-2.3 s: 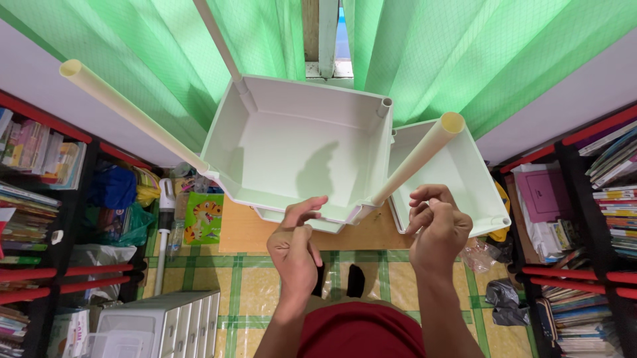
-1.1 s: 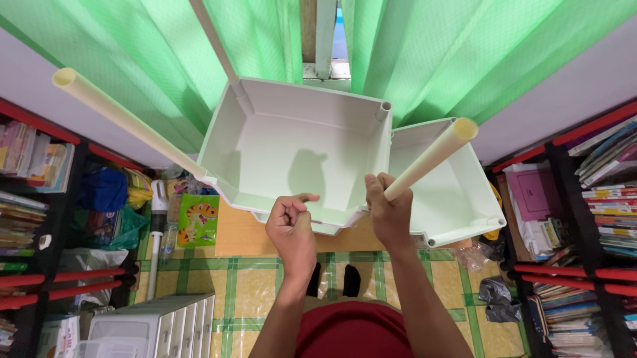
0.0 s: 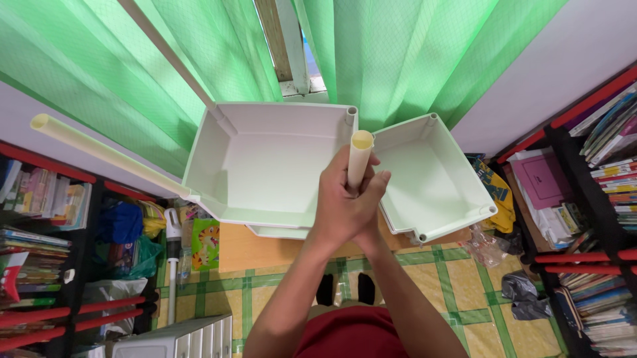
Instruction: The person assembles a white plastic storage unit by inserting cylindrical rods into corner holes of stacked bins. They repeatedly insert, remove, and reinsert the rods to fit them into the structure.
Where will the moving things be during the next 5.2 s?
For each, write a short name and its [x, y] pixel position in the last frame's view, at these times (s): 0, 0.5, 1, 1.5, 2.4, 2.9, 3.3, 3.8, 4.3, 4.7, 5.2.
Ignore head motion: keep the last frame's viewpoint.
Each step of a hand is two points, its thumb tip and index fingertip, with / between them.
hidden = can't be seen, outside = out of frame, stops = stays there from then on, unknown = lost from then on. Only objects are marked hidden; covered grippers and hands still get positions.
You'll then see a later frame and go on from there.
cream plastic rod: [357, 169] [354, 158] [354, 153] [370, 165] [359, 174] [355, 172] [352, 181] [354, 192] [284, 270] [222, 276] [277, 280]
white stacked plastic bin unit: [277, 167] [277, 162] [276, 161] [273, 160] [274, 159] [275, 162] [274, 164] [277, 161] [273, 158] [259, 170] [246, 174]
left hand: [386, 173]/[376, 165] [392, 153]/[371, 140] [396, 149]/[367, 156] [403, 180]/[375, 185] [377, 173]/[366, 180] [375, 178]/[361, 178] [378, 173]/[366, 184] [386, 185]/[377, 189] [334, 212]/[331, 224] [252, 251]/[252, 259] [275, 288]/[272, 283]
right hand: [330, 193]/[342, 173] [332, 181]/[339, 185] [351, 170]/[345, 174] [339, 189]/[339, 174] [340, 189]/[335, 184] [334, 195]/[338, 184] [352, 192]/[336, 188] [347, 191]/[338, 193] [324, 201]/[340, 208] [310, 197]/[321, 207] [311, 187]/[319, 202]

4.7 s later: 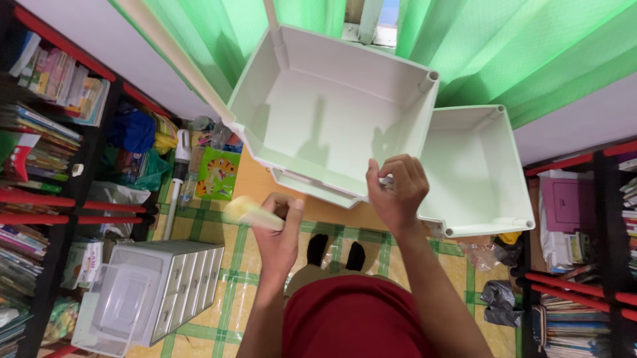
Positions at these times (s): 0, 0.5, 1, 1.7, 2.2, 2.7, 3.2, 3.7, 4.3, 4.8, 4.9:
cream plastic rod: [261, 218] [295, 234] [313, 192] hidden hidden hidden hidden hidden hidden hidden hidden
cream plastic rod: [177, 58] [177, 58] [177, 58] [177, 58] [177, 58] [177, 58] [177, 58] [187, 88] [221, 128] [276, 155] [277, 154]
white stacked plastic bin unit: [333, 117] [321, 116] [329, 117] [324, 110] [326, 109] [326, 109] [337, 115] [322, 113] [327, 116] [320, 109] [312, 105]
left hand: [300, 201]/[297, 209] [293, 241]/[291, 236] [321, 192]/[323, 187] [317, 174]/[321, 169] [317, 177]/[323, 172] [319, 194]/[322, 186] [226, 156]/[200, 138] [247, 115]/[225, 141] [262, 142]/[255, 172] [308, 172]/[293, 189] [309, 170]/[298, 186]
right hand: [373, 162]/[386, 176] [374, 152]/[382, 170] [395, 158]/[402, 146] [390, 157]/[398, 147] [392, 159]/[400, 148] [393, 158]/[401, 146] [391, 166]/[434, 158] [364, 174]/[410, 168] [359, 169]/[409, 173] [350, 161]/[387, 148] [328, 168]/[341, 150]

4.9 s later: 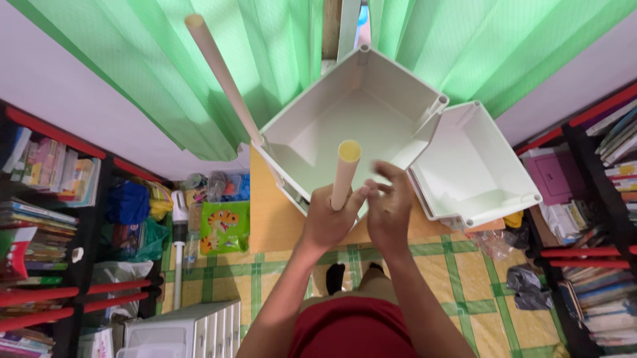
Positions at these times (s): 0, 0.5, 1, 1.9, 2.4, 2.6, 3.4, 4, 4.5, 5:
cream plastic rod: [342, 180] [350, 183] [340, 166] [347, 174] [353, 173] [350, 178] [354, 175] [350, 171] [341, 179] [347, 162]
white stacked plastic bin unit: [352, 131] [359, 137] [349, 138] [347, 135] [349, 139] [352, 140] [348, 143] [340, 138] [333, 139] [337, 130]
left hand: [363, 190]/[354, 208] [365, 200]/[357, 200] [360, 191]/[354, 195] [363, 201]/[359, 194] [361, 200]/[361, 195] [360, 199]/[359, 193] [357, 198]/[355, 195] [352, 195]/[351, 193] [356, 199]/[353, 193] [361, 186]/[354, 182]
right hand: [372, 186]/[378, 167] [393, 158]/[339, 176] [363, 154]/[341, 170] [330, 130]/[338, 178] [324, 159]/[340, 192] [318, 166]/[339, 195] [328, 161]/[337, 196] [324, 164]/[337, 193] [309, 185]/[336, 202] [322, 151]/[334, 189]

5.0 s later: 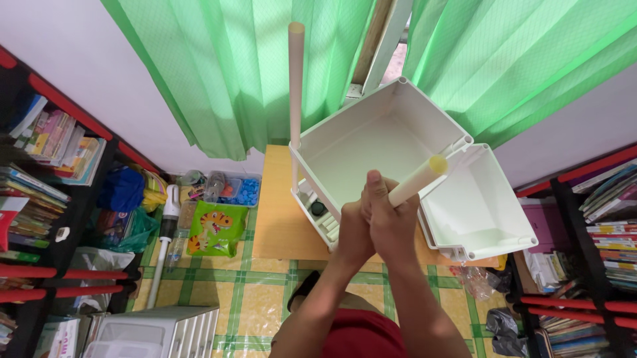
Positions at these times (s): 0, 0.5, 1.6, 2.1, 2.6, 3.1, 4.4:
cream plastic rod: [406, 190] [405, 197] [393, 185] [395, 192] [372, 197] [377, 207] [372, 209]
white stacked plastic bin unit: [378, 158] [382, 161] [389, 160] [394, 164] [382, 166] stops
left hand: [393, 213]/[386, 209] [389, 218]/[386, 208] [390, 215]/[389, 211] [392, 222]/[387, 219] [371, 212]/[362, 190] [373, 215]/[372, 205] [365, 215]/[360, 202]
right hand: [373, 176]/[376, 213] [380, 180]/[379, 214] [388, 151]/[395, 191] [387, 166]/[401, 205] [364, 179]/[367, 212] [366, 185]/[375, 220] [366, 187]/[374, 222]

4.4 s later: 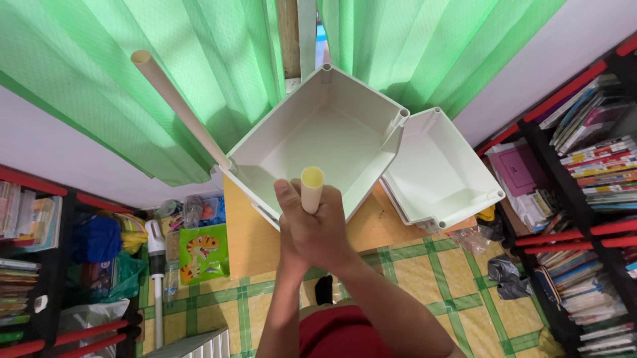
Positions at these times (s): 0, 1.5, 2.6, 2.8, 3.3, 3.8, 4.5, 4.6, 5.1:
cream plastic rod: [311, 201] [317, 198] [304, 199] [299, 197] [303, 187] [304, 185] [305, 187] [300, 195] [292, 184]
white stacked plastic bin unit: [317, 152] [319, 151] [314, 152] [319, 154] [317, 156] [317, 155] [318, 153] [320, 152] [330, 155]
left hand: [315, 206]/[308, 193] [326, 213]/[324, 205] [316, 201]/[302, 186] [328, 211]/[316, 197] [324, 210]/[316, 198] [323, 212]/[316, 202] [322, 209]/[311, 192] [319, 203]/[301, 194] [310, 192]/[306, 184]
right hand: [278, 187]/[299, 220] [281, 186]/[304, 219] [271, 179]/[285, 218] [259, 189]/[286, 216] [274, 192]/[298, 215] [269, 186]/[286, 212] [269, 197]/[300, 217] [265, 215]/[302, 220] [266, 201]/[294, 213]

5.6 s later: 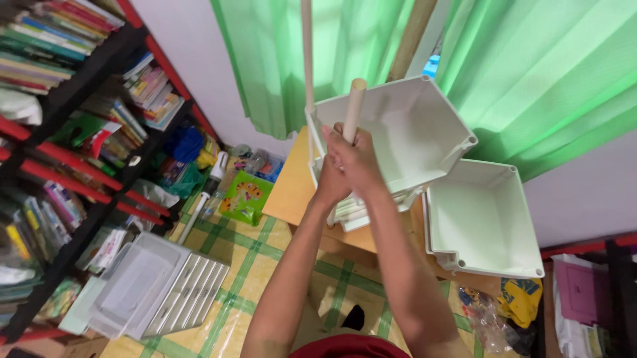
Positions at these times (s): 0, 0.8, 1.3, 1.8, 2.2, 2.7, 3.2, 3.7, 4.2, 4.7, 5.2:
cream plastic rod: [350, 124] [364, 119] [352, 124] [346, 121] [358, 118] [357, 120] [360, 124] [363, 135] [349, 134] [353, 126] [349, 140]
white stacked plastic bin unit: [388, 144] [360, 131] [349, 131] [357, 126] [367, 127] [377, 128] [381, 130] stops
left hand: [364, 165]/[357, 153] [358, 164]/[353, 158] [353, 168]/[352, 168] [358, 168]/[352, 171] [365, 167]/[360, 166] [362, 166]/[356, 169] [359, 164]/[359, 158] [363, 165]/[359, 158] [361, 161]/[361, 160] [363, 166]/[358, 156] [363, 166]/[357, 155]
right hand: [325, 132]/[340, 153] [341, 83]/[340, 121] [326, 80]/[329, 117] [316, 78]/[328, 112] [330, 76]/[343, 111] [325, 91]/[341, 120] [334, 102]/[340, 131] [344, 111]/[342, 140] [332, 115]/[333, 144] [329, 107]/[341, 138] [330, 125]/[335, 146]

